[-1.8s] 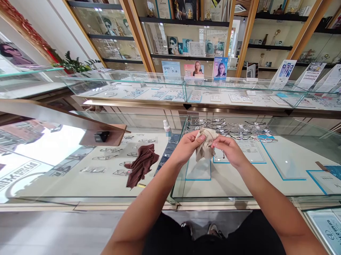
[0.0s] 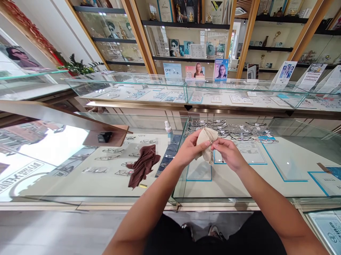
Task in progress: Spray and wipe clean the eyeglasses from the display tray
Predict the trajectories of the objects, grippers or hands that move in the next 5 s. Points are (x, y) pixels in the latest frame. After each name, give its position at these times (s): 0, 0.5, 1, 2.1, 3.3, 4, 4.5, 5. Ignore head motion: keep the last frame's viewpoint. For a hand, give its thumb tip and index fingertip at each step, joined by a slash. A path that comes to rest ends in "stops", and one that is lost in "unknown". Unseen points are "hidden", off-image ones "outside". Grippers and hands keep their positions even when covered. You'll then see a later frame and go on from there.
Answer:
beige cleaning cloth: (206, 143) (204, 144) (205, 146) (205, 144) (200, 139) (213, 153) (203, 153) (207, 152)
thin rose-gold wire eyeglasses: (212, 144) (212, 145) (210, 147) (208, 148) (206, 143) (215, 140) (227, 122) (209, 137)
left hand: (212, 142)/(211, 135) (213, 141)/(208, 141) (204, 133)/(204, 141) (199, 128)/(204, 137) (191, 123)/(199, 119) (209, 132)/(218, 129) (209, 135)/(209, 142) (205, 132)/(211, 129)
right hand: (211, 144)/(212, 149) (209, 147)/(209, 152) (209, 146)/(209, 150) (210, 145)/(209, 149) (208, 150)/(207, 155) (214, 138)/(211, 143) (226, 121)/(225, 126) (208, 134)/(207, 136)

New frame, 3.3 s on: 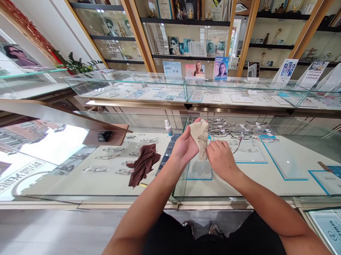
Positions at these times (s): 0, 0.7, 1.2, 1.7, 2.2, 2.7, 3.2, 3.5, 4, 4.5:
beige cleaning cloth: (200, 138) (214, 152) (204, 153) (207, 151) (210, 152) (210, 177) (208, 181) stops
thin rose-gold wire eyeglasses: (207, 142) (216, 140) (228, 121) (209, 136) (212, 136) (229, 107) (222, 114) (218, 108) (208, 93) (215, 95)
left hand: (191, 122)/(200, 118) (210, 131)/(219, 128) (209, 134)/(210, 141) (205, 131)/(211, 128) (209, 133)/(214, 128) (220, 148)/(221, 151) (225, 123)/(225, 97) (215, 119)/(209, 95) (204, 104)/(191, 83) (209, 105)/(196, 87)
right hand: (209, 149)/(208, 154) (214, 137)/(211, 142) (227, 120)/(225, 125) (208, 133)/(208, 135) (210, 132)/(211, 135) (226, 107)/(232, 115) (225, 116)/(233, 123) (266, 85)/(254, 90) (282, 82)/(264, 112) (227, 104)/(234, 90)

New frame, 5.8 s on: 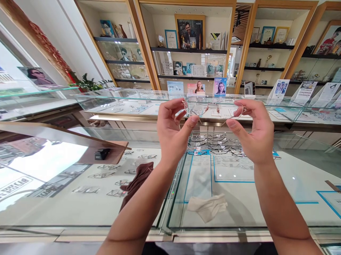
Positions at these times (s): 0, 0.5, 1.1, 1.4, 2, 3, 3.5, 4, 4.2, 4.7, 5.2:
thin rose-gold wire eyeglasses: (212, 110) (210, 110) (212, 109) (214, 109) (204, 111) (202, 109) (202, 106) (201, 106) (202, 110) (205, 109) (206, 110)
left hand: (199, 118)/(183, 103) (199, 118)/(178, 103) (199, 116)/(185, 103) (202, 116)/(190, 104) (198, 115)/(175, 103) (194, 112)/(177, 100) (194, 113)/(174, 98) (194, 114)/(172, 100) (198, 118)/(171, 103) (199, 119)/(175, 103) (200, 119)/(178, 102)
right hand: (227, 120)/(233, 104) (226, 116)/(229, 102) (228, 116)/(242, 105) (228, 116)/(242, 103) (221, 117)/(229, 107) (229, 114)/(228, 106) (230, 117)/(227, 101) (231, 115)/(227, 102) (235, 109)/(227, 105) (238, 109)/(232, 107) (236, 108)/(234, 110)

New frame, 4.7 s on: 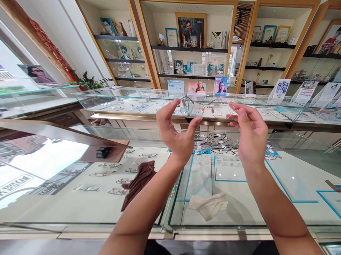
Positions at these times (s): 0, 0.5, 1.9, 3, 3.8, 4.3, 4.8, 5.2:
thin rose-gold wire eyeglasses: (206, 108) (208, 109) (208, 113) (212, 131) (232, 123) (241, 135) hidden hidden
left hand: (201, 118)/(177, 102) (201, 118)/(179, 101) (201, 119)/(181, 102) (210, 120)/(209, 124) (197, 141)/(193, 145) (178, 163)/(174, 168) (182, 168)/(173, 173) (196, 160)/(181, 167)
right hand: (240, 108)/(234, 106) (238, 107)/(235, 110) (237, 109)/(233, 113) (217, 128)/(209, 125) (237, 123)/(235, 125) (241, 135)/(240, 138) (237, 135)/(235, 136) (224, 150)/(224, 154)

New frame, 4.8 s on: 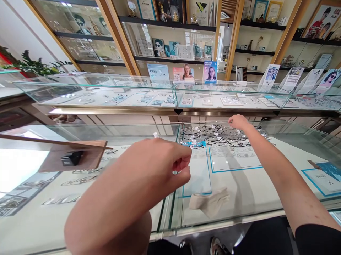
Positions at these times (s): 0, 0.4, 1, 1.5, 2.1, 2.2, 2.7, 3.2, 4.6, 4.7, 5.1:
black-rimmed eyeglasses with tag: hidden hidden (214, 144) (205, 145) (203, 151) (203, 151) (202, 152) (205, 154) (212, 146) (212, 146) (215, 144)
left hand: (177, 168)/(168, 175) (193, 157)/(178, 169) (208, 157)/(186, 163) (198, 147)/(193, 149) (197, 153)/(193, 153) (197, 153)/(194, 153) (201, 152)/(198, 154) (203, 152)/(198, 154) (190, 140)/(184, 142) (191, 140)/(184, 142) (180, 133)/(175, 135)
right hand: (230, 125)/(228, 126) (219, 141)/(218, 145) (218, 141)/(218, 148) (211, 145)/(208, 148) (208, 151)/(204, 154) (207, 151)/(204, 155) (206, 153)/(201, 155) (204, 152)/(206, 150) (213, 147)/(215, 148) (214, 147)/(216, 148) (216, 143)/(218, 143)

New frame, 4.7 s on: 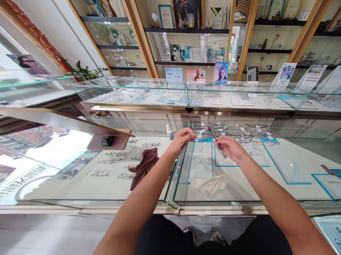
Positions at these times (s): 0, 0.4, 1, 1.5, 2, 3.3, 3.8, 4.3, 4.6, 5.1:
black-rimmed eyeglasses with tag: (216, 141) (219, 139) (215, 138) (217, 137) (223, 130) (232, 126) (219, 137) (209, 148) (215, 143) (217, 142)
small white spray bottle: (169, 132) (169, 132) (169, 132) (169, 132) (169, 132) (170, 130) (188, 140) (199, 145) (191, 141) (187, 135)
left hand: (197, 134)/(192, 136) (188, 127)/(184, 129) (209, 140)/(207, 139) (204, 135)/(199, 138) (197, 132)/(195, 134) (177, 131)/(174, 130) (178, 125)/(187, 148) (201, 138)/(196, 153) (189, 129)/(192, 151) (185, 123)/(191, 138)
right hand: (217, 141)/(219, 143) (220, 138)/(222, 139) (217, 138)/(220, 140) (219, 137)/(221, 138) (229, 130)/(229, 130) (232, 128)/(234, 128) (218, 138)/(219, 140) (207, 148)/(210, 151) (214, 141)/(215, 144) (217, 139)/(218, 142)

